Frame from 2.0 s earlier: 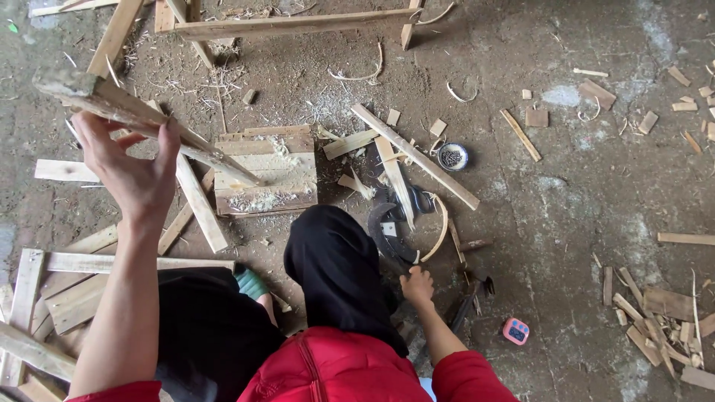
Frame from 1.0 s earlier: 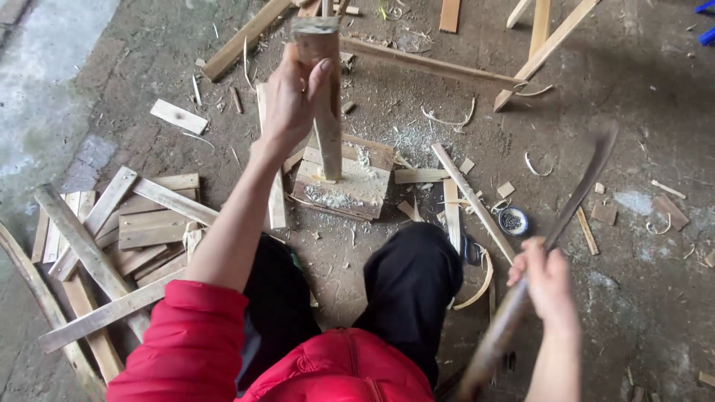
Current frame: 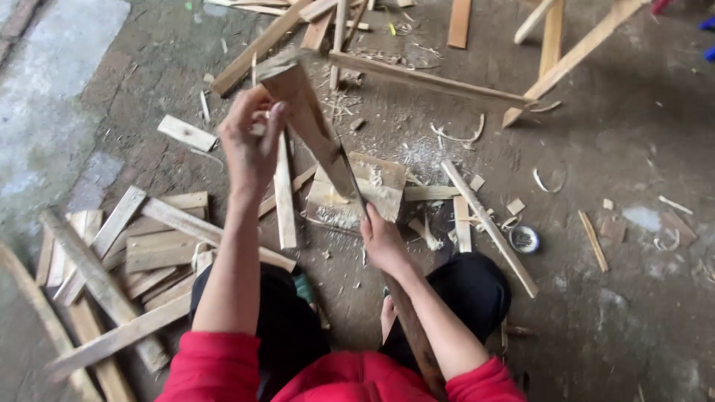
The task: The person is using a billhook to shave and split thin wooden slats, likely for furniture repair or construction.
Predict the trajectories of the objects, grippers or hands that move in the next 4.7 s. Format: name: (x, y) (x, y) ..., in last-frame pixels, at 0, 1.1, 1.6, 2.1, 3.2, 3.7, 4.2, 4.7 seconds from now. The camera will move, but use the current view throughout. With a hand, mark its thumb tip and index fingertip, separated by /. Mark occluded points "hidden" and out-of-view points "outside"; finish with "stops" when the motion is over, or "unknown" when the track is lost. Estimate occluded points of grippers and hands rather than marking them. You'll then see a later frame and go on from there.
billhook with long wooden handle: (375, 237) (383, 208) (380, 216) (377, 217) (378, 218) (373, 223) (375, 232) (427, 144)
left hand: (286, 101)/(282, 94) (307, 107)/(301, 95) (304, 106)/(299, 87) (296, 102)/(292, 85) (297, 104)/(290, 91) (292, 100)/(285, 85) (293, 100)/(287, 87) (301, 99)/(295, 84)
right hand: (366, 217)/(361, 206) (367, 179)/(360, 164) (369, 185)/(361, 178) (365, 189)/(361, 178) (366, 197)/(359, 199) (359, 206)/(358, 204) (364, 220)/(364, 213) (427, 93)/(409, 100)

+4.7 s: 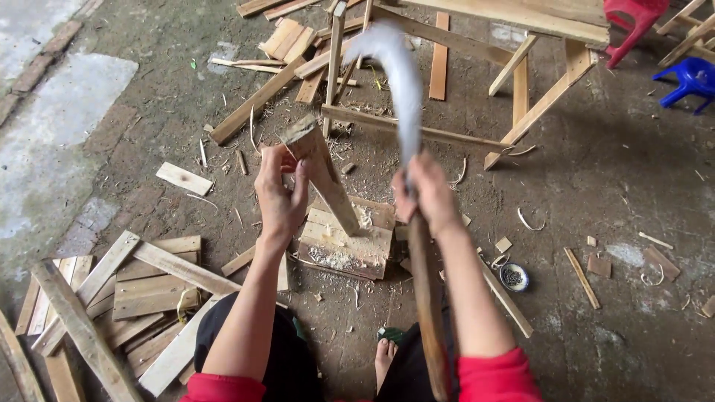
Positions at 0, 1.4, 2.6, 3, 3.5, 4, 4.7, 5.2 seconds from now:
thick wooden slat: (327, 184) (331, 196) (317, 190) (316, 192) (307, 188) (301, 189) (294, 191) (291, 196)
billhook with long wooden handle: (416, 195) (389, 274) (365, 281) (364, 279) (362, 284) (357, 286) stops
left hand: (304, 158)/(299, 146) (318, 167)/(316, 155) (287, 147)/(284, 128) (287, 151)/(287, 136) (273, 154)/(269, 137) (267, 155)/(264, 138) (252, 156)/(249, 149) (288, 160)/(264, 151)
right hand: (414, 152)/(398, 158) (378, 264)/(380, 237) (357, 264)/(354, 247) (352, 252)/(349, 230) (355, 261)/(353, 246) (350, 266)/(348, 249) (346, 267)/(346, 254) (347, 275)/(344, 255)

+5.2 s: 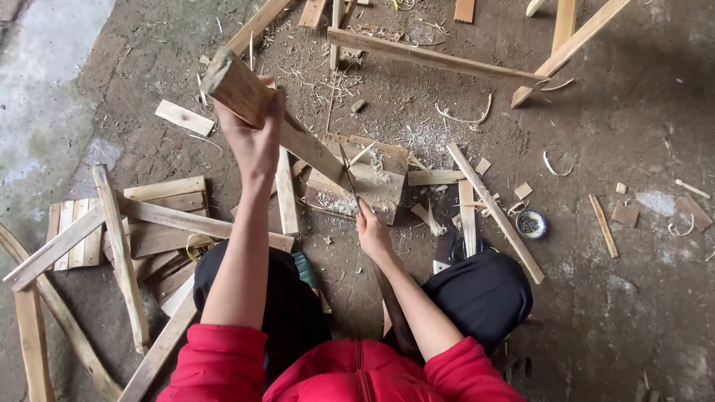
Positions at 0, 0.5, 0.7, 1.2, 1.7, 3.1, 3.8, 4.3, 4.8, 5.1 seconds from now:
thick wooden slat: (293, 134) (201, 144) (180, 120) (313, 133) (297, 138) (304, 149) (307, 147) (314, 138) stops
billhook with long wooden handle: (369, 231) (396, 228) (411, 220) (384, 229) (373, 232) (384, 222) (384, 224) (390, 219) (379, 221) (394, 213)
left hand: (286, 90)/(256, 79) (63, 120)/(107, 91) outside/(15, 63) (301, 78)/(310, 84) (245, 76)/(270, 80) (249, 88)/(277, 94) (258, 85)/(288, 93) (276, 60)/(302, 69) (281, 54)/(297, 56) (279, 56)/(296, 57)
right hand: (358, 218)/(356, 198) (390, 212)/(393, 191) (408, 204)/(415, 184) (371, 213)/(372, 195) (360, 210)/(354, 189) (371, 194)/(365, 171) (370, 198)/(365, 174) (377, 193)/(373, 169) (364, 200)/(365, 176) (382, 187)/(376, 154)

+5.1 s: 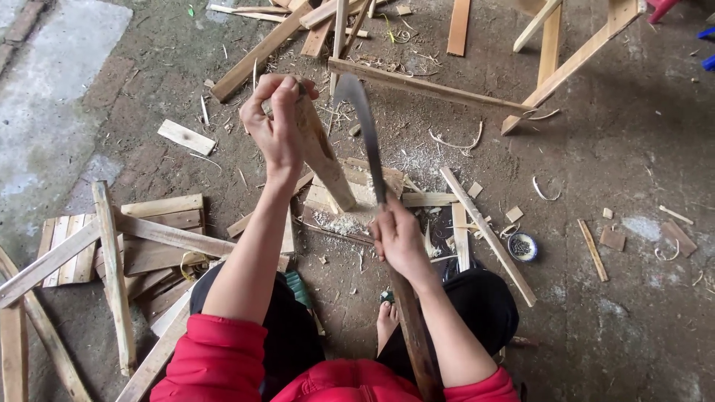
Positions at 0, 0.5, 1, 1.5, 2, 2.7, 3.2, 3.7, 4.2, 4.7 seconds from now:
thick wooden slat: (322, 156) (319, 149) (317, 151) (317, 155) (317, 156) (322, 156) (313, 153) (305, 152) (306, 154) (311, 150)
billhook with long wooden handle: (390, 231) (376, 242) (380, 240) (383, 235) (383, 236) (377, 247) (376, 250) (370, 248) (373, 246) (374, 242)
left hand: (289, 85)/(304, 86) (285, 85)/(304, 86) (284, 89)/(304, 87) (282, 88)/(301, 89) (287, 86)/(308, 97) (294, 90)/(317, 103) (281, 91)/(300, 92) (258, 87)/(279, 81) (262, 90)/(283, 86) (272, 87)/(291, 84)
right hand: (379, 206)/(374, 174) (362, 221)/(360, 200) (370, 222)/(370, 199) (369, 211)/(365, 180) (368, 213)/(365, 187) (366, 227)/(363, 206) (365, 237)/(361, 214) (356, 232)/(355, 210) (357, 225)/(351, 195) (359, 223)/(354, 191)

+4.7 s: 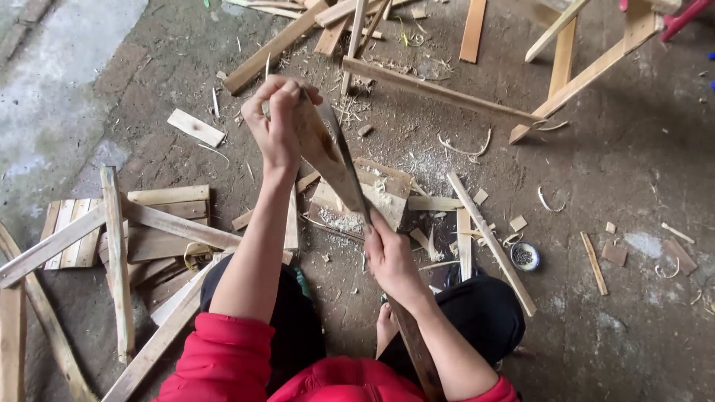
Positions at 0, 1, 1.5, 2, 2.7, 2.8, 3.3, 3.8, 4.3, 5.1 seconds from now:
thick wooden slat: (323, 154) (324, 159) (323, 163) (330, 170) (327, 166) (326, 165) (321, 167) (328, 163) (332, 164) (320, 166)
billhook with long wooden handle: (380, 248) (389, 245) (378, 252) (381, 259) (381, 255) (381, 253) (381, 266) (383, 260) (398, 260) (400, 265)
left hand: (288, 90)/(307, 88) (293, 95)/(313, 109) (291, 105)/(314, 118) (307, 115)/(329, 128) (296, 107)/(318, 122) (296, 106)/(318, 119) (293, 110)/(313, 125) (300, 106)/(325, 120) (324, 119)/(306, 78) (298, 112)/(276, 69)
right hand: (366, 229)/(362, 197) (378, 222)/(370, 204) (367, 233)/(365, 216) (371, 238)/(368, 219) (371, 234)/(367, 218) (371, 232)/(368, 216) (373, 248)/(372, 234) (375, 241)/(372, 224) (385, 239)/(378, 206) (390, 247)/(387, 229)

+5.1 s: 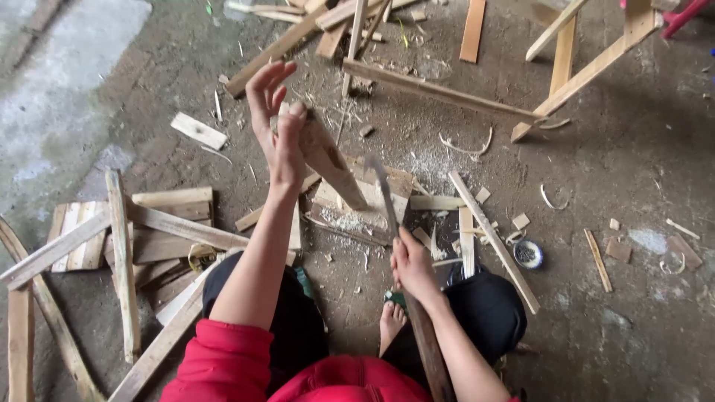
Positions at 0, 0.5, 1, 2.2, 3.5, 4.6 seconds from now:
thick wooden slat: (326, 160) (343, 159) (354, 136) (390, 204) (387, 211) (351, 158)
billhook with long wooden handle: (404, 259) (417, 256) (415, 259) (415, 225) (442, 219) (418, 234)
left hand: (304, 106)/(283, 64) (371, 137)/(353, 126) (365, 161)/(362, 152) (376, 220)/(385, 208) (315, 228)/(364, 187) (356, 135)/(339, 134)
right hand: (394, 242)/(391, 224) (409, 241)/(412, 227) (408, 242)/(410, 227) (407, 209)/(401, 184) (455, 174)/(435, 187) (406, 213)/(403, 204)

